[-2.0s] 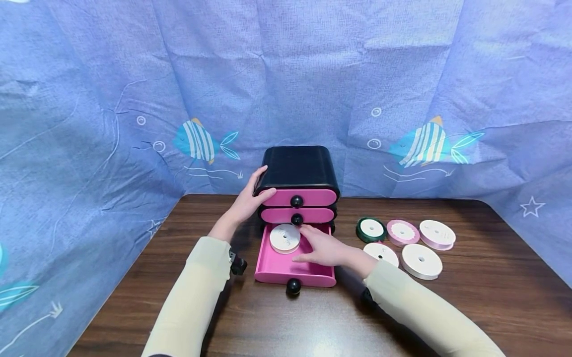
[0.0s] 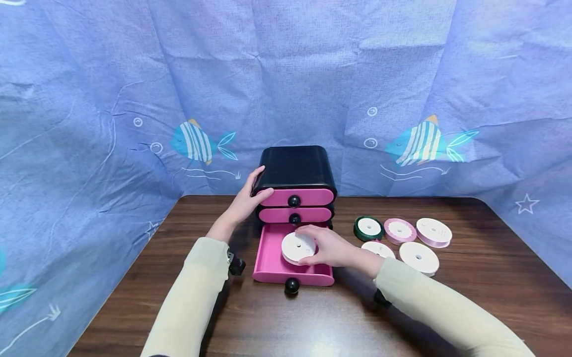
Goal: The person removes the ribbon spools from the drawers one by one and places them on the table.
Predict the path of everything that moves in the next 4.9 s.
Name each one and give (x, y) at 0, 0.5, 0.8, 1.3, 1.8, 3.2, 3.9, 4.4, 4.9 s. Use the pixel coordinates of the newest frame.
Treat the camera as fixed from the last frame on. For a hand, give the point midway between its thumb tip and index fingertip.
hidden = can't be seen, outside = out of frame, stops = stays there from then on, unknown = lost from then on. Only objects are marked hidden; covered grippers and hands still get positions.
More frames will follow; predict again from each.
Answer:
white ribbon spool: (299, 248) (328, 244) (351, 244) (395, 242) (434, 240) (458, 260) (453, 260) stops
right hand: (296, 249) (327, 247) (351, 248) (395, 247) (434, 245) (458, 263) (455, 248) (408, 243) (356, 264)

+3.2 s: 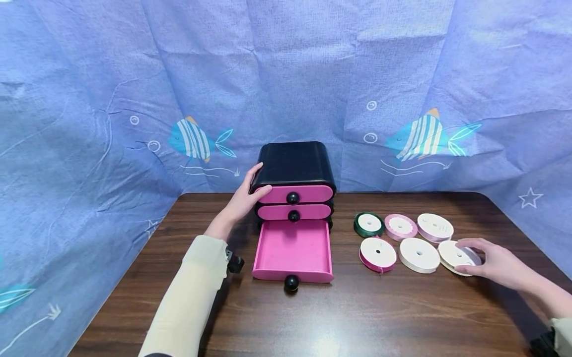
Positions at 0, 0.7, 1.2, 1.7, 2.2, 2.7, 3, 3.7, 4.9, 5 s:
pink drawer with black knob: (293, 256) (293, 256) (293, 256) (293, 256) (293, 256) (293, 256) (293, 256) (289, 255) (292, 243) (292, 243)
right hand: (460, 260) (456, 245) (409, 239) (355, 261) (317, 282) (297, 294) (293, 290) (286, 289) (291, 265) (291, 265)

